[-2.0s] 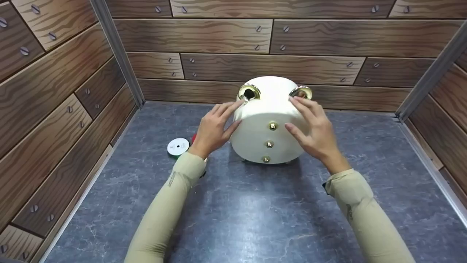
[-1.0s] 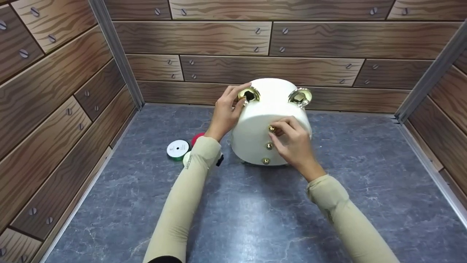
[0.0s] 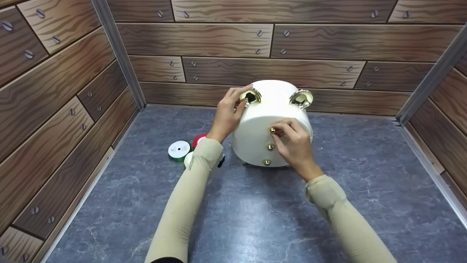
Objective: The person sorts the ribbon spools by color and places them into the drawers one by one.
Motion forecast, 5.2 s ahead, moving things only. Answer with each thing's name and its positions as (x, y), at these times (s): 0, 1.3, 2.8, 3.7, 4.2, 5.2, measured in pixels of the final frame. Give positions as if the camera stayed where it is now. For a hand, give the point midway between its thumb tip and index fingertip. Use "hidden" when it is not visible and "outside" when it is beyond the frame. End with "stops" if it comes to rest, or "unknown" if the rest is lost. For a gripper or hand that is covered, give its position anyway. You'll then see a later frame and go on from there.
cream top drawer with gold knob: (272, 128) (272, 134) (272, 142) stops
left hand: (257, 97) (256, 99) (257, 99) (239, 113) (212, 150) (206, 164)
right hand: (278, 134) (279, 144) (279, 156) stops

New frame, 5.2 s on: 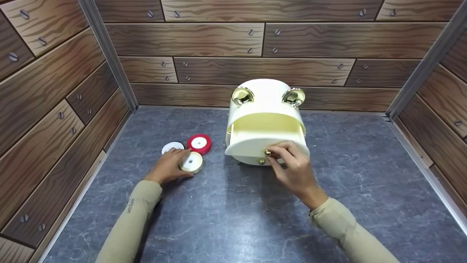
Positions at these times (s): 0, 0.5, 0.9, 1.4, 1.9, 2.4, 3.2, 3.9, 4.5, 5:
cream ribbon spool: (191, 162) (192, 164) (191, 164) (193, 147) (202, 130) (223, 127) (240, 123) (243, 122) (248, 126) (249, 131)
left hand: (200, 164) (202, 168) (202, 167) (203, 151) (213, 135) (233, 131) (249, 128) (252, 130) (254, 134) (249, 137)

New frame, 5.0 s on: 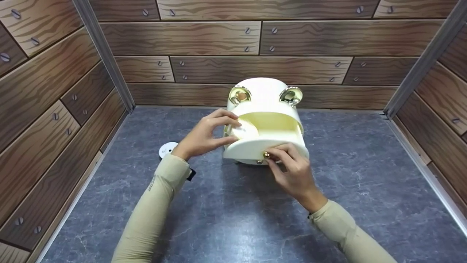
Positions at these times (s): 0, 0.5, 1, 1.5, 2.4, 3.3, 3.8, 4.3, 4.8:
cream top drawer with gold knob: (266, 142) (266, 143) (266, 144) (265, 143) (265, 142) (264, 138) (264, 135) (263, 133) (264, 131)
left hand: (247, 137) (245, 136) (241, 127) (241, 103) stops
right hand: (272, 157) (272, 157) (272, 158) (271, 157) (271, 155) (269, 149) (270, 145) (269, 143) (269, 140)

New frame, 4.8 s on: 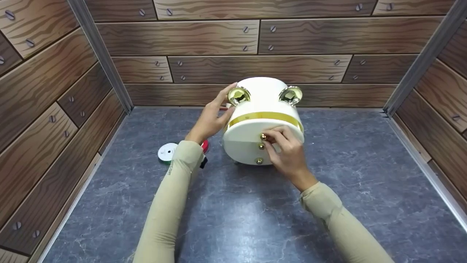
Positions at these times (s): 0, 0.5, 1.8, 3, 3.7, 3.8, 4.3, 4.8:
right hand: (269, 140) (269, 136) (269, 133) (269, 133) (271, 149) (269, 150) stops

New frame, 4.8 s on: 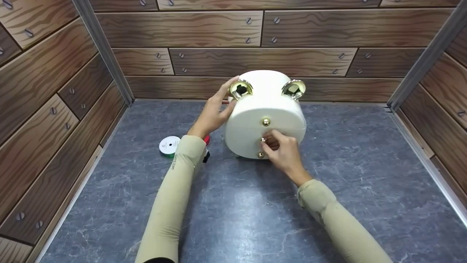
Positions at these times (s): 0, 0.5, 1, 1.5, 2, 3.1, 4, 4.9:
cream middle drawer with gold knob: (264, 140) (264, 140) (264, 140) (264, 141) (264, 143) (265, 147) stops
right hand: (268, 144) (268, 144) (269, 146) (269, 147) (269, 151) (268, 160) (270, 165) (270, 166)

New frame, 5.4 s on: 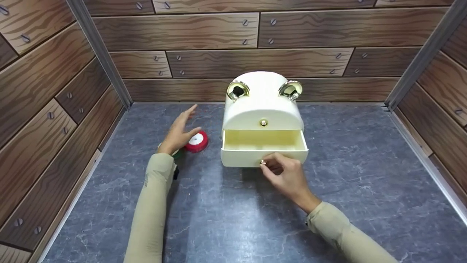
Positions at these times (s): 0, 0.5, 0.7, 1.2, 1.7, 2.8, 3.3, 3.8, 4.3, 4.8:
green ribbon spool: (171, 149) (171, 149) (172, 147) (171, 149) (179, 146) (198, 126) (210, 130) (229, 137) (239, 143) (244, 145)
left hand: (207, 120) (191, 143) (189, 149) (188, 151) (194, 149) (216, 129) (229, 133) (247, 140) (256, 149) (262, 151)

